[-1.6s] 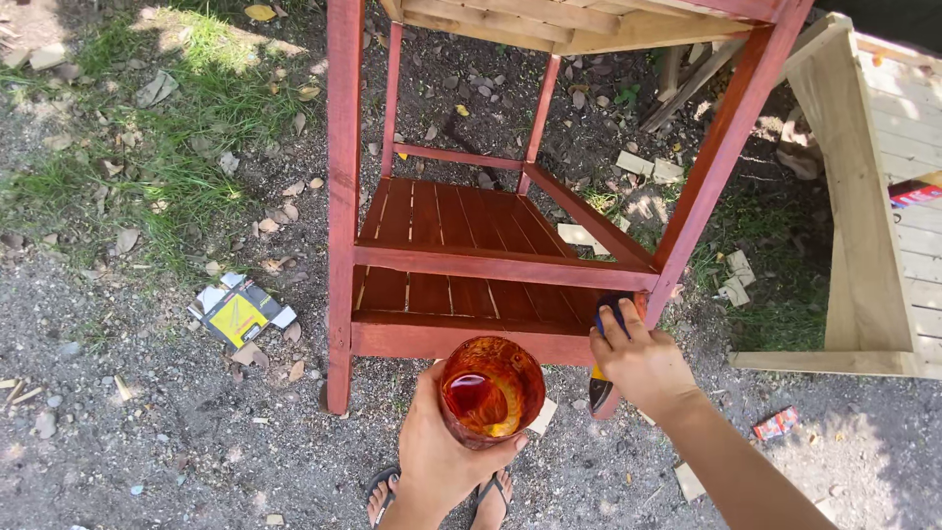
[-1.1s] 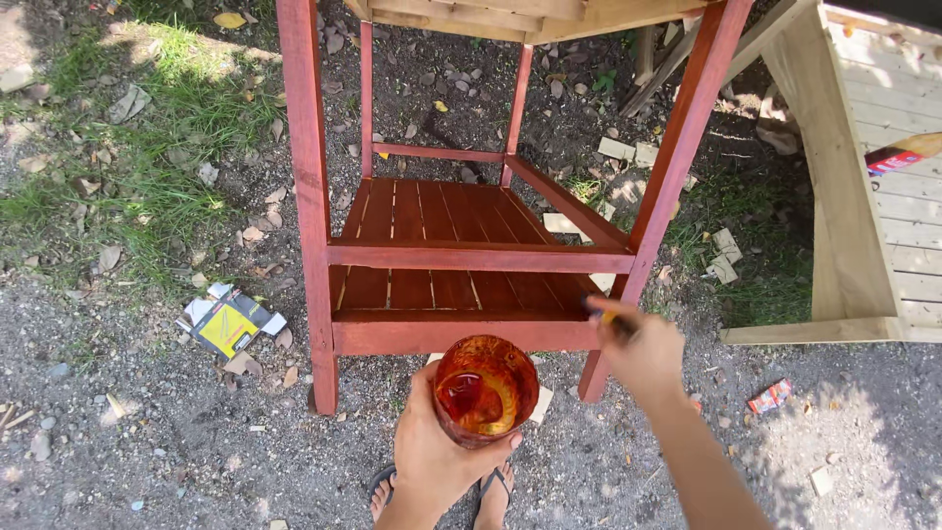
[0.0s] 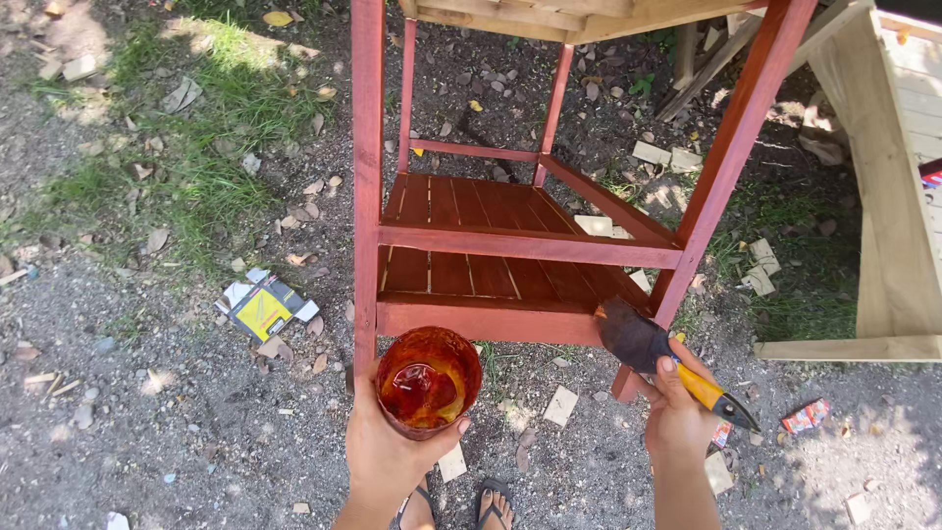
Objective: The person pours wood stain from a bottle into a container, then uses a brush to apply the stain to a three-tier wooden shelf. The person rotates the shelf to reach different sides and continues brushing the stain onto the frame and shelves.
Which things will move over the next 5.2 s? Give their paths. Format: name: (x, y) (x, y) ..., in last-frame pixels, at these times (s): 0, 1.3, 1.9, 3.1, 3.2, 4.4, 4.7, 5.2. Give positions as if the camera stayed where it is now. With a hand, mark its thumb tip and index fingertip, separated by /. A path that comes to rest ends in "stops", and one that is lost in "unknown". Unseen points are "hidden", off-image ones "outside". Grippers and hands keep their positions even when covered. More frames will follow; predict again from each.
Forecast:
stain-coated plastic cup: (428, 381) (468, 415) (559, 409) (561, 417) (555, 418) (545, 420) (533, 419) (481, 413)
paintbrush with yellow and black handle: (674, 365) (541, 339) (748, 439) (706, 384) (696, 372) (684, 374) (692, 356) (593, 342)
left hand: (463, 422)/(392, 359) (515, 447)/(431, 405) (584, 447)/(524, 378) (586, 456)/(524, 383) (579, 458)/(517, 387) (579, 458)/(506, 395) (566, 454)/(492, 395) (512, 446)/(439, 392)
right hand: (666, 358)/(673, 340) (528, 344)/(534, 324) (736, 438)/(738, 411) (695, 383)/(699, 361) (685, 372)/(688, 351) (674, 380)/(679, 357) (685, 362)/(688, 341) (581, 350)/(588, 325)

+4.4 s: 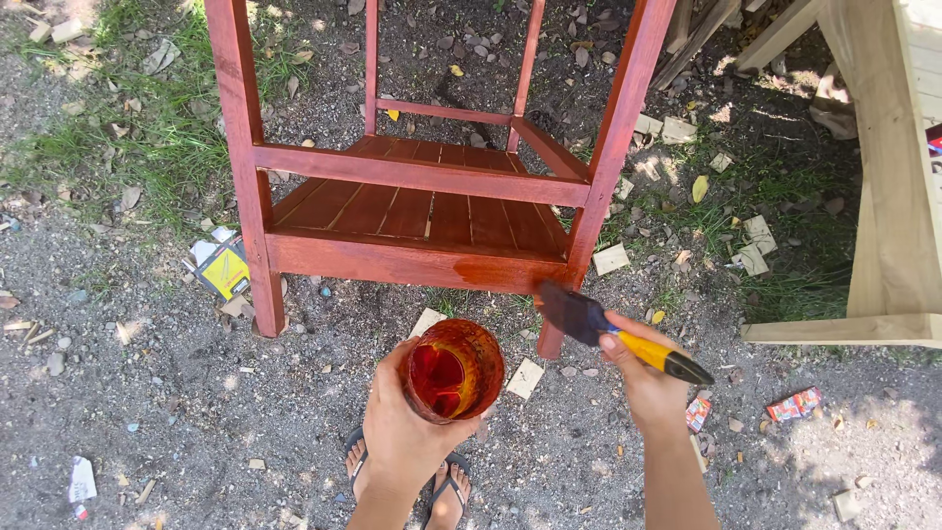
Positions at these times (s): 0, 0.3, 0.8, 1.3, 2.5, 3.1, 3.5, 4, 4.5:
stain-coated plastic cup: (452, 371) (439, 369) (383, 360) (299, 356) (273, 344) (236, 337) (223, 332) (197, 350) (180, 355)
paintbrush with yellow and black handle: (621, 336) (633, 318) (525, 299) (426, 290) (569, 306) (369, 265) (425, 301) (342, 303) (302, 301)
left hand: (486, 412)/(412, 343) (472, 407)/(396, 342) (414, 395)/(338, 335) (338, 387)/(252, 334) (304, 383)/(230, 318) (272, 372)/(190, 314) (258, 370)/(178, 314) (236, 383)/(149, 331) (221, 389)/(132, 343)
right hand: (609, 341)/(619, 318) (624, 323)/(631, 302) (512, 306)/(523, 281) (410, 295)/(422, 272) (556, 301)/(574, 286) (358, 268)/(371, 248) (404, 296)/(424, 276) (328, 310)/(334, 285) (298, 311)/(284, 292)

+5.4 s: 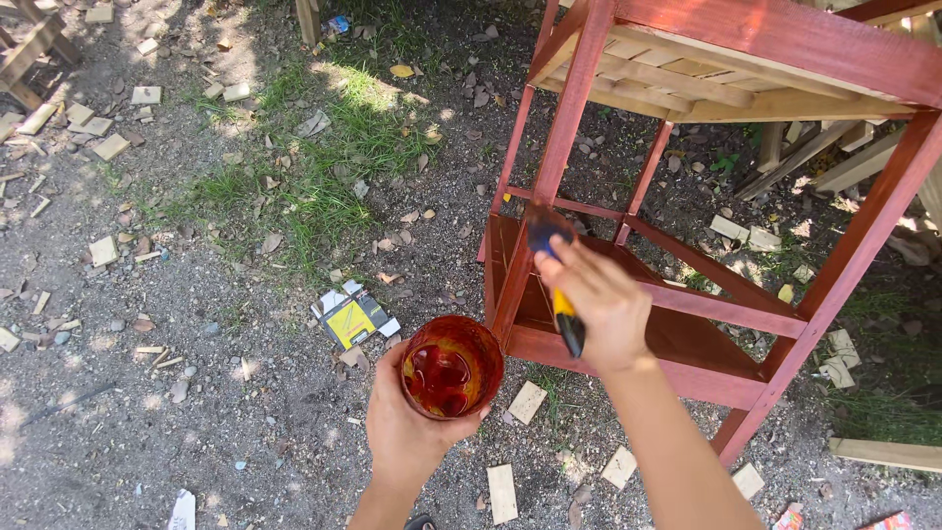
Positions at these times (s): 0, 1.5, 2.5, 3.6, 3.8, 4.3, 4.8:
stain-coated plastic cup: (450, 368) (510, 106) outside outside outside outside (470, 130)
paintbrush with yellow and black handle: (558, 283) outside outside outside outside outside (534, 241)
left hand: (484, 409)/(406, 346) (548, 149)/(466, 90) outside outside outside outside (515, 179)/(423, 108)
right hand: (553, 278)/(542, 257) outside outside outside outside (609, 45)/outside (532, 256)/(520, 225)

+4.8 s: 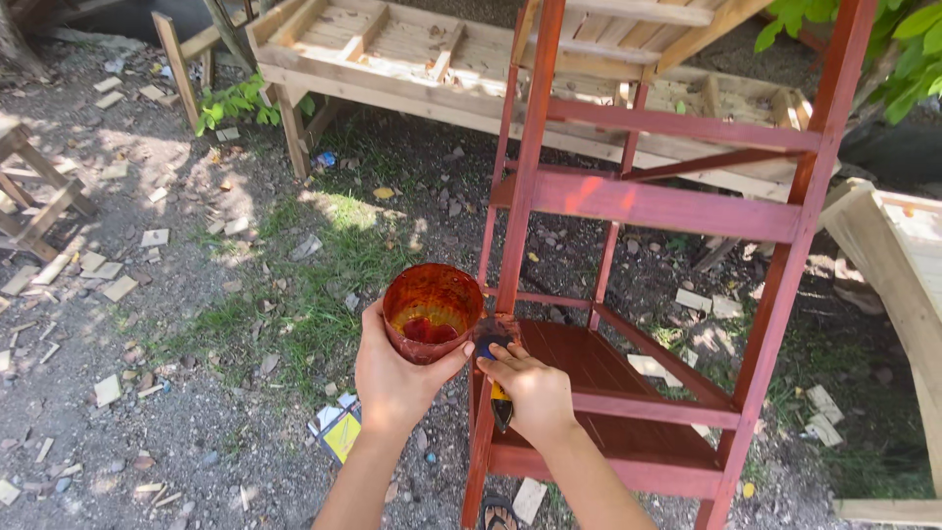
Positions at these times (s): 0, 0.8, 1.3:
stain-coated plastic cup: (431, 312) (428, 452) (444, 465)
paintbrush with yellow and black handle: (497, 371) outside (536, 501)
left hand: (468, 346)/(396, 298) (465, 486)/(397, 437) (481, 498)/(416, 448)
right hand: (497, 383)/(484, 359) outside (530, 505)/(523, 489)

